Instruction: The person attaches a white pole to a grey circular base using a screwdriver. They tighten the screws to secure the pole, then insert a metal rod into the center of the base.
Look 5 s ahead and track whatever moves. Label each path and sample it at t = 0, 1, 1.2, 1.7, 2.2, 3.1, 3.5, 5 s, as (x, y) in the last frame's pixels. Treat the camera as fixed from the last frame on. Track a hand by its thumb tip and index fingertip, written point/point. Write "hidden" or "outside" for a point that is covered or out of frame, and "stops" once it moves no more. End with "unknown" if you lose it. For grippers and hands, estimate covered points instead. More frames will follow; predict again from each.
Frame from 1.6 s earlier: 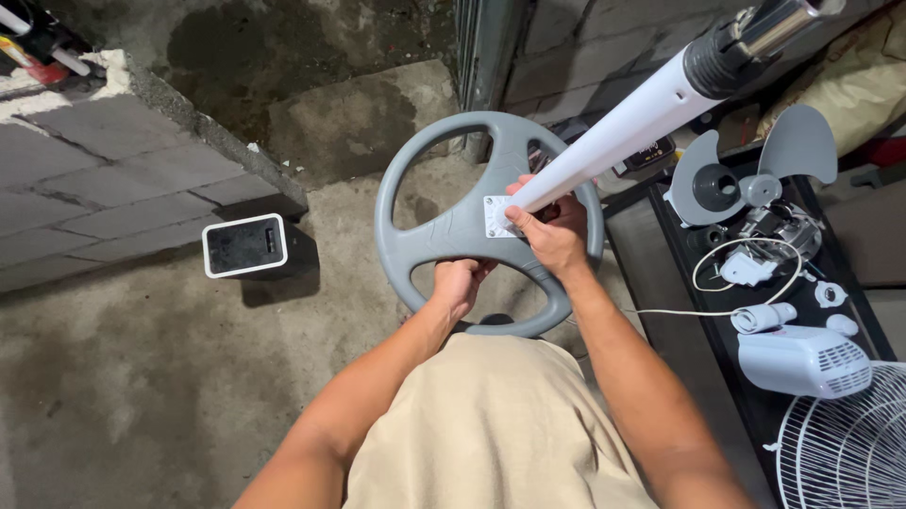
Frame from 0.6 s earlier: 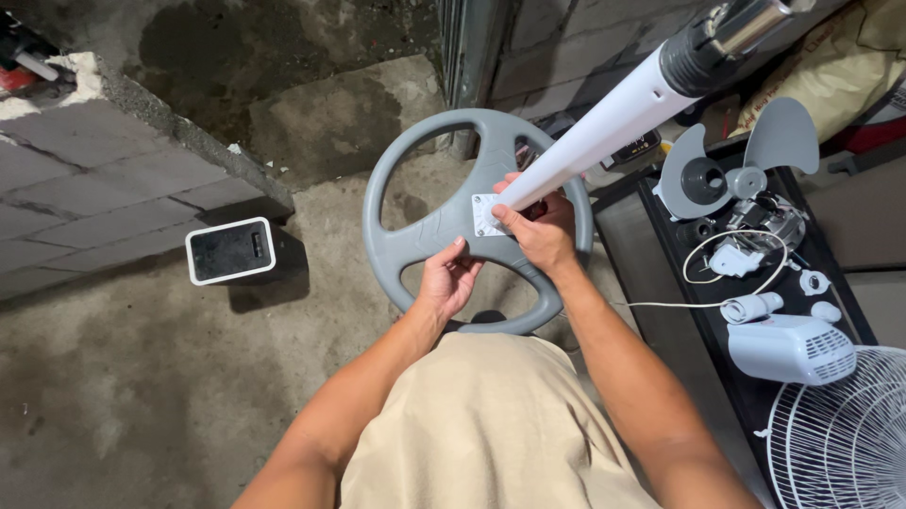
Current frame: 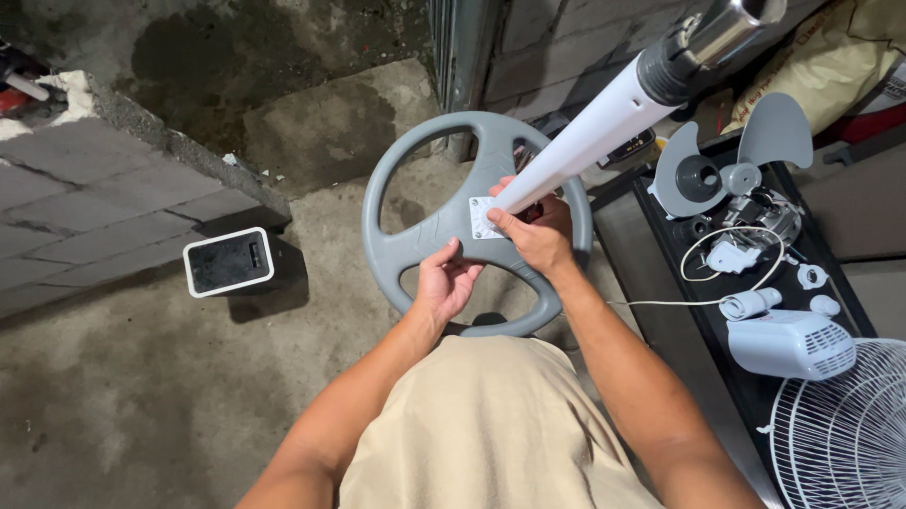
grey circular fan base: (477, 223) (478, 224) (486, 222) (517, 224) (532, 227) (541, 226) (546, 222) (527, 227)
white fan pole: (609, 119) (610, 122) (609, 125) (654, 140) (673, 162) (700, 180) (707, 179) (710, 172)
red-handled screwdriver: (529, 213) (531, 215) (537, 214) (570, 221) (585, 229) (594, 234) (600, 231) (590, 230)
left hand: (453, 238)/(464, 236) (476, 259)/(474, 251) (479, 255)/(477, 240) (500, 260)/(501, 240) (505, 258)/(509, 246) (509, 238)/(513, 238) (514, 223)/(524, 228) (509, 253)/(515, 250)
right hand: (492, 213)/(505, 185) (493, 215)/(505, 188) (499, 214)/(511, 188) (534, 215)/(552, 191) (551, 217)/(572, 196) (561, 218)/(584, 200) (565, 218)/(589, 198) (557, 216)/(580, 197)

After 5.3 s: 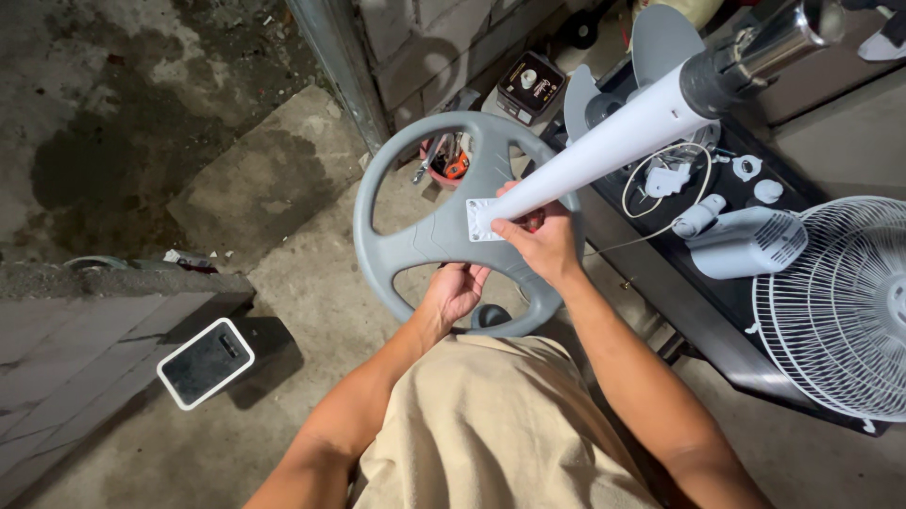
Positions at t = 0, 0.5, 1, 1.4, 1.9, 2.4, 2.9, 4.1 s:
white fan pole: (637, 127) (632, 101) (654, 114) (652, 113) (652, 112) (611, 106) (619, 108) (635, 118)
red-handled screwdriver: (529, 221) (547, 265) (530, 235) (525, 234) (527, 213) (505, 218) (512, 217) (513, 223)
right hand: (496, 224)/(510, 189) (550, 280)/(555, 250) (522, 243)/(541, 221) (520, 236)/(537, 217) (513, 215)/(527, 176) (477, 214)/(487, 190) (484, 212)/(493, 189) (484, 216)/(496, 193)

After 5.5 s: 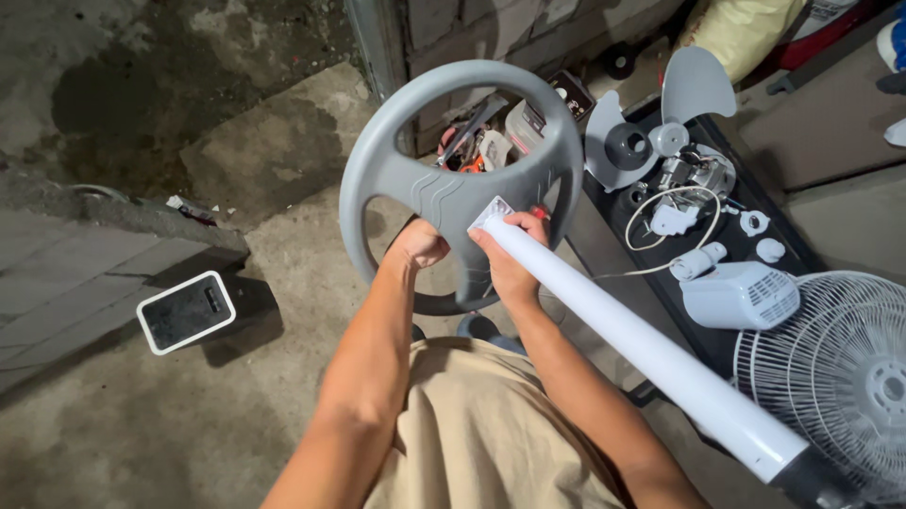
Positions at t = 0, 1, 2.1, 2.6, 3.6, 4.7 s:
grey circular fan base: (462, 191) (438, 209) (439, 218) (434, 216) (407, 222) (404, 220)
white fan pole: (665, 361) (663, 158) (572, 107) (563, 104) (507, 69) (546, 73)
red-handled screwdriver: (537, 216) (496, 194) (491, 245) (498, 209) (421, 204) (388, 213)
left hand: (458, 219)/(467, 207) (431, 207)/(435, 213) (424, 228)/(431, 222) (418, 227)/(426, 221) (393, 228)/(400, 226) (397, 225)/(401, 221)
right hand: (472, 235)/(504, 226) (449, 215)/(475, 198) (436, 229)/(453, 197) (474, 206)/(490, 169) (418, 210)/(424, 178) (380, 206)/(383, 173)

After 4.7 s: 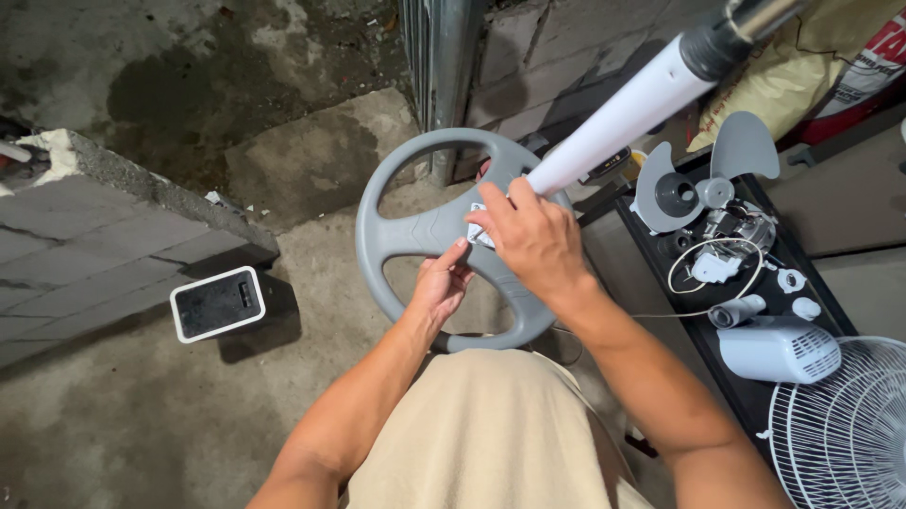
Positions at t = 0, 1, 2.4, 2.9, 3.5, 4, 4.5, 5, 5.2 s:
white fan pole: (626, 116) (581, 98) (567, 95) (553, 89) (568, 93) (559, 89) (576, 98) (573, 96) (569, 94)
left hand: (460, 242)/(463, 238) (448, 242)/(451, 240) stops
right hand: (473, 219)/(483, 188) (472, 219)/(483, 200) (461, 224)/(469, 202) (467, 228)/(470, 211) (463, 223)/(470, 199) (471, 226)/(476, 206) (472, 222)/(479, 207) (472, 227)/(485, 214) (479, 235)/(478, 214)

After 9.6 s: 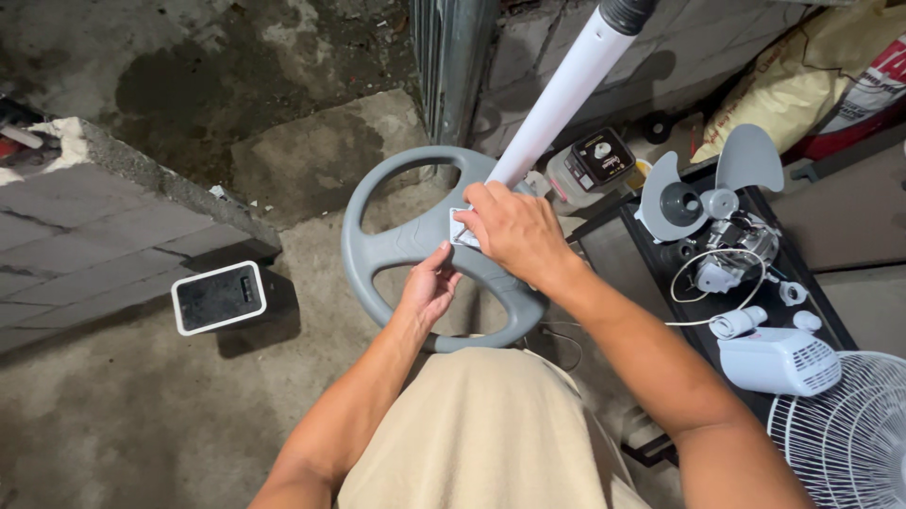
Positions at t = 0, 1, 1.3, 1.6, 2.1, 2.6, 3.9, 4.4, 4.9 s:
white fan pole: (565, 93) (566, 94) (564, 93) (555, 90) (543, 90) (561, 92) stops

